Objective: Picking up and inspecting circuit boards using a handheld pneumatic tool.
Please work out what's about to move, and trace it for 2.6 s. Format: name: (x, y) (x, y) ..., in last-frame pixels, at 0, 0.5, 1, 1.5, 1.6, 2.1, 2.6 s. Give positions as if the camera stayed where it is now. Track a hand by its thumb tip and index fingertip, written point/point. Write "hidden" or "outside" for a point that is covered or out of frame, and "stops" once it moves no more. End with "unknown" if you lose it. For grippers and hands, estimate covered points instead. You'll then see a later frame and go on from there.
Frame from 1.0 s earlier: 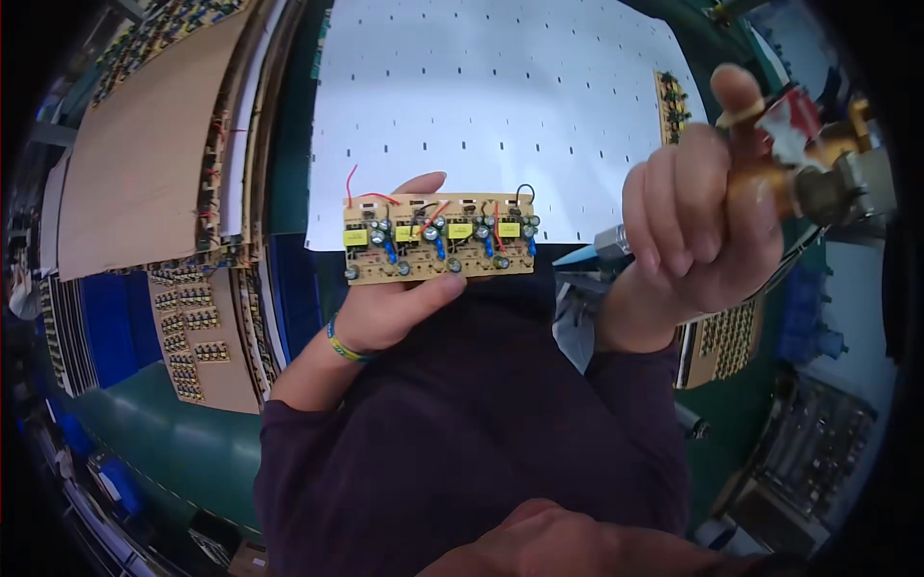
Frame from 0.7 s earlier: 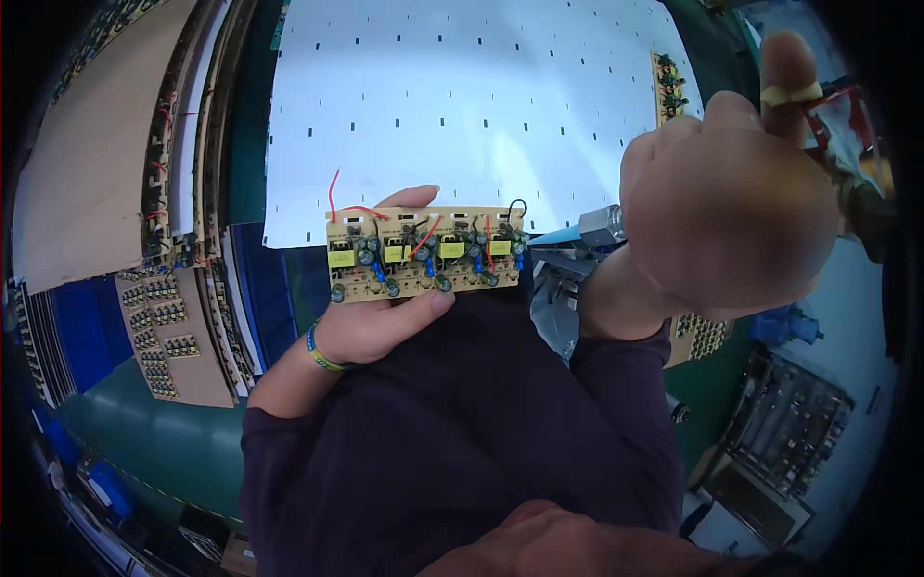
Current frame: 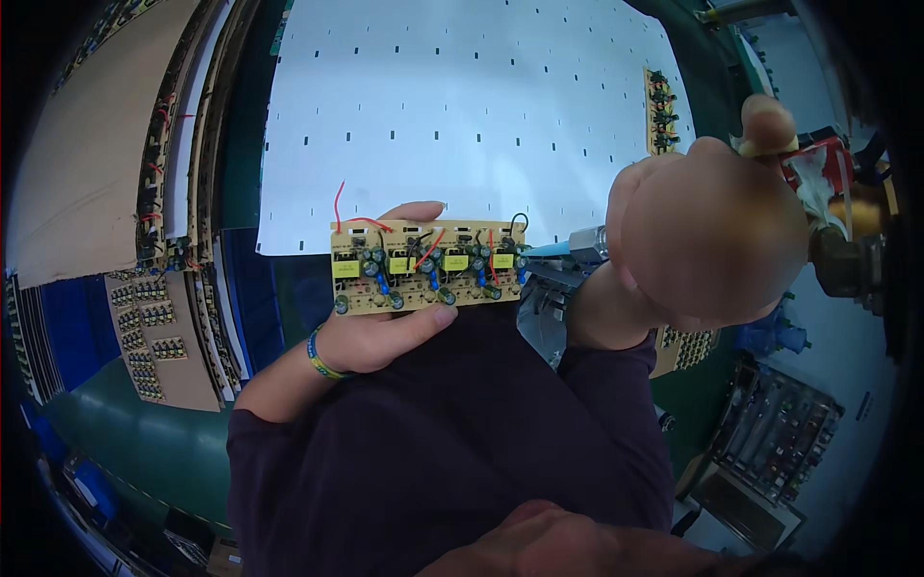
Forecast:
circuit board strip with yellow transformers: (427, 265) (435, 263) (443, 266) (448, 267) (449, 270) (453, 282) (452, 284)
brass pneumatic glue dispenser with blue nozzle: (770, 216) (762, 229) (742, 272) (744, 275) (746, 280) (744, 261) (739, 269)
left hand: (448, 312)/(433, 210) (455, 309)/(439, 207) (463, 311)/(450, 211) (466, 314)/(454, 212) (467, 316)/(456, 214) (467, 326)/(463, 230) (466, 330)/(462, 233)
right hand: (790, 256)/(754, 78) (796, 274)/(743, 48) (768, 324)/(748, 128) (770, 333)/(753, 154) (773, 336)/(754, 144) (777, 303)/(740, 114) (772, 309)/(730, 142)

